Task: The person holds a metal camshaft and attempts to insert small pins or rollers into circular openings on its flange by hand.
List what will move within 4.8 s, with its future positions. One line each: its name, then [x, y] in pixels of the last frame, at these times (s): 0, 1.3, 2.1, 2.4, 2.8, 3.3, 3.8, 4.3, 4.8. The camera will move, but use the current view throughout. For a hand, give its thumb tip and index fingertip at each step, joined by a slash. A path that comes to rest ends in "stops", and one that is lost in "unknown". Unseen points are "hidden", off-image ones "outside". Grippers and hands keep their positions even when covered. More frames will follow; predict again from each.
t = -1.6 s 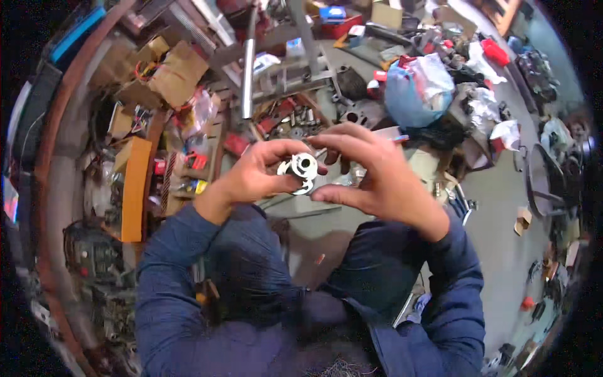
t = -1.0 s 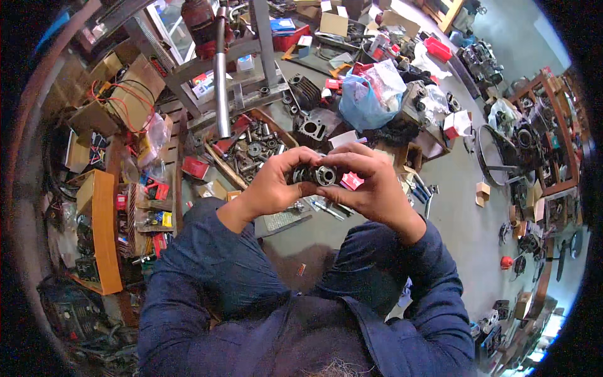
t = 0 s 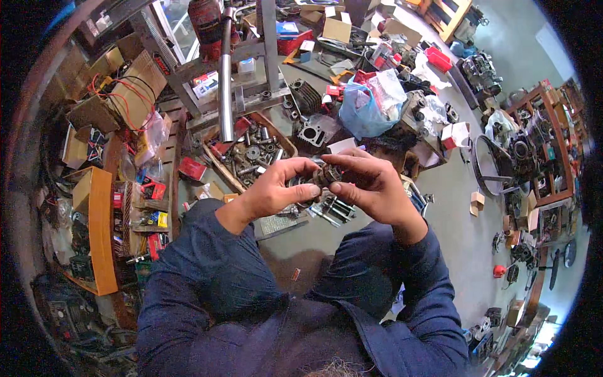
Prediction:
shiny steel camshaft with flange: [291, 211] [291, 211] [291, 211] [291, 211] [291, 211] [291, 211] [291, 211] [301, 192] [313, 196]
dark worn camshaft: [313, 178] [316, 177] [316, 175] [316, 169] [302, 155] [294, 213] stops
small metal bearing ring: [332, 173] [343, 165] [351, 156] [352, 154] [361, 153] [366, 162] [359, 163] [356, 164] [361, 162]
left hand: [318, 189]/[323, 176] [321, 190]/[311, 178] [309, 186]/[307, 167] [305, 181]/[306, 166] [303, 164]/[295, 152] [286, 194]/[278, 189] [283, 196]/[279, 189] [284, 210]/[290, 203] [298, 199]/[291, 187]
right hand: [333, 190]/[328, 160] [344, 176]/[338, 150] [353, 167]/[349, 141] [355, 166]/[353, 140] [363, 164]/[363, 141] [359, 172]/[375, 131] [357, 174]/[372, 135] [359, 173]/[361, 146] [364, 173]/[366, 146]

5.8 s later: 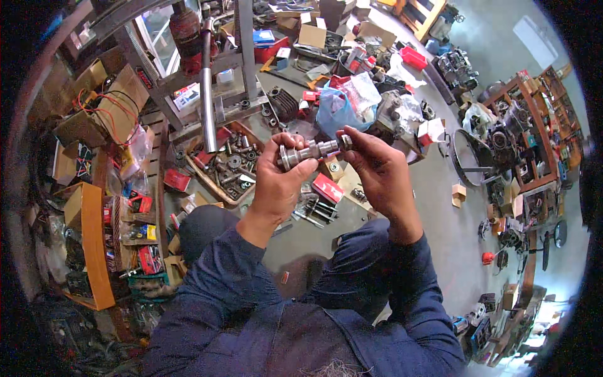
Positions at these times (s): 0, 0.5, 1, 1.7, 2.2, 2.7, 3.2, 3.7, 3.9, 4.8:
shiny steel camshaft with flange: [309, 153] [307, 152] [308, 155] [306, 151] [308, 178] [290, 170] [285, 178] [278, 171] [276, 169] [284, 164]
left hand: [314, 164]/[297, 144] [317, 162]/[295, 146] [320, 163]/[296, 149] [316, 161]/[298, 141] [309, 182]/[317, 162] [288, 181]/[292, 158] [277, 178]/[284, 159] [271, 167]/[278, 152] [270, 166]/[271, 148] [281, 172]/[275, 148]
right hand: [348, 156]/[345, 130] [338, 152]/[341, 127] [340, 149]/[340, 129] [338, 149]/[339, 130] [323, 161]/[312, 161] [315, 182]/[305, 170] [320, 184]/[308, 166] [331, 166]/[322, 156] [330, 163]/[321, 154] [323, 163]/[316, 161]

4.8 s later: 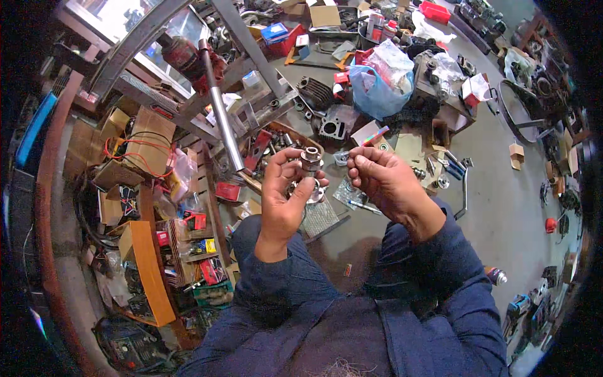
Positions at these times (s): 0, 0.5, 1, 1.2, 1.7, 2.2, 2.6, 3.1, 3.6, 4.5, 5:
shiny steel camshaft with flange: [311, 170] [309, 173] [310, 173] [312, 173] [300, 171] [300, 185] [298, 181] [311, 194] [310, 181] [311, 184] [314, 186]
left hand: [312, 177]/[301, 152] [308, 180]/[300, 152] [305, 171]/[314, 155] [316, 175]/[315, 158] [316, 180]/[310, 155] [322, 178]/[308, 164] [321, 177]/[308, 166] [334, 191]/[323, 179] [308, 171]/[320, 167] [298, 165]/[317, 165] [301, 164]/[322, 165]
right hand: [358, 155]/[351, 154] [363, 165]/[344, 151] [352, 164]/[341, 160] [353, 160]/[342, 160] [370, 158]/[335, 150] [361, 162]/[329, 153] [347, 167]/[336, 158] [351, 165]/[341, 157] [357, 155]/[351, 149] [355, 156]/[344, 155] [353, 153]/[345, 157]

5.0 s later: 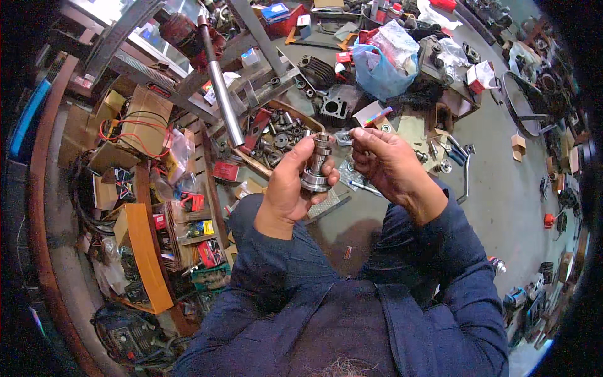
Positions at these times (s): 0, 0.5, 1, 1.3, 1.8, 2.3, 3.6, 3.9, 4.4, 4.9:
shiny steel camshaft with flange: [318, 162] [318, 163] [324, 162] [319, 158] [317, 156] [315, 156] [316, 150] [326, 148] [328, 152] [325, 153]
left hand: [305, 139]/[327, 141] [304, 138]/[325, 138] [310, 137]/[327, 146] [305, 137]/[321, 148] [301, 133]/[320, 140] [297, 135]/[317, 143] [303, 135]/[318, 127] [331, 150]/[329, 136] stops
right hand: [360, 129]/[351, 133] [356, 132]/[347, 138] [353, 133]/[347, 139] [354, 131]/[352, 139] [353, 130]/[351, 138] [354, 129]/[353, 137] [354, 132]/[349, 140] [353, 132]/[341, 140] [344, 141]/[339, 144] [342, 146]/[337, 143]

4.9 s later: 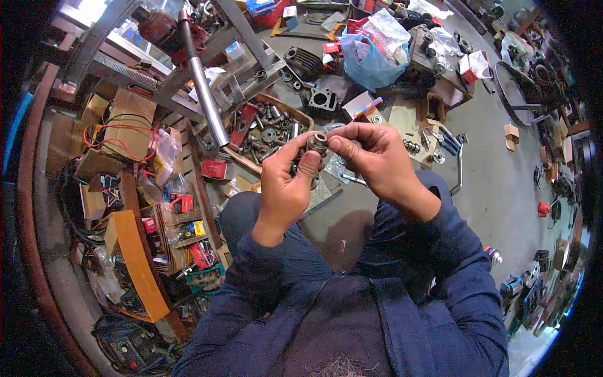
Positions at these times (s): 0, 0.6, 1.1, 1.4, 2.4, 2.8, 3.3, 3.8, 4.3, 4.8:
shiny steel camshaft with flange: [315, 150] [312, 157] [294, 157] [300, 169] [314, 165] [274, 150] [291, 160] [300, 153] [304, 154] [303, 159]
tiny steel pin: [327, 139] [344, 137] [359, 136] [352, 141] hidden hidden hidden hidden hidden hidden
left hand: [320, 150]/[317, 135] [308, 148]/[318, 138] [322, 171]/[306, 137] [328, 163]/[300, 134] [325, 161]/[309, 143] [302, 143]/[283, 132] [320, 154]/[299, 141] [321, 166]/[299, 135] [296, 149]/[308, 135] [294, 151]/[310, 136]
right hand: [332, 142]/[327, 138] [342, 135]/[328, 133] [372, 126]/[330, 104] [379, 138]/[326, 111] [344, 131]/[304, 125] [340, 136]/[321, 125] [350, 120]/[338, 124] [350, 127]/[333, 117] [350, 130]/[336, 124] [346, 130]/[334, 127]

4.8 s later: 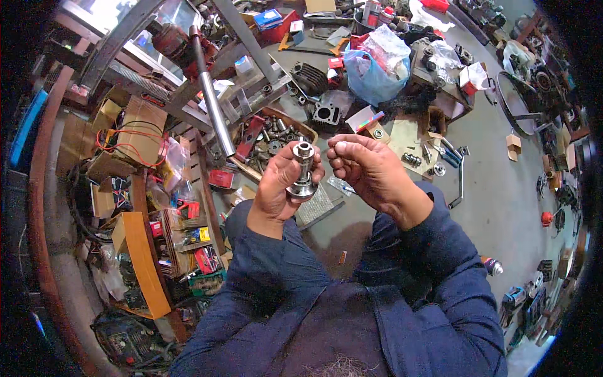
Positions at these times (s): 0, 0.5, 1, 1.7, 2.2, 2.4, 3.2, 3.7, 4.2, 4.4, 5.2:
shiny steel camshaft with flange: [302, 170] [308, 174] [310, 171] [313, 171] [313, 169] [315, 168] [315, 171] [312, 170] [296, 166] [311, 168] [321, 158]
tiny steel pin: hidden hidden [326, 154] [329, 157] [328, 155] [330, 154] [329, 156] [327, 157] [358, 143] hidden hidden
left hand: [294, 163]/[309, 149] [302, 170]/[312, 151] [302, 160]/[314, 154] [314, 163]/[312, 155] [307, 161]/[315, 155] [310, 163]/[312, 154] [305, 162]/[315, 156] [294, 157]/[316, 155] [322, 173]/[310, 158] [329, 162]/[316, 153] [326, 165]/[318, 145]
right hand: [343, 144]/[332, 141] [339, 148]/[329, 147] [331, 152]/[323, 159] [330, 162]/[330, 162] [330, 157]/[327, 156] [332, 158]/[329, 158] [332, 156]/[328, 157] [332, 160]/[326, 158] [379, 119]/[332, 119] [373, 120]/[325, 121] [355, 133]/[313, 129]

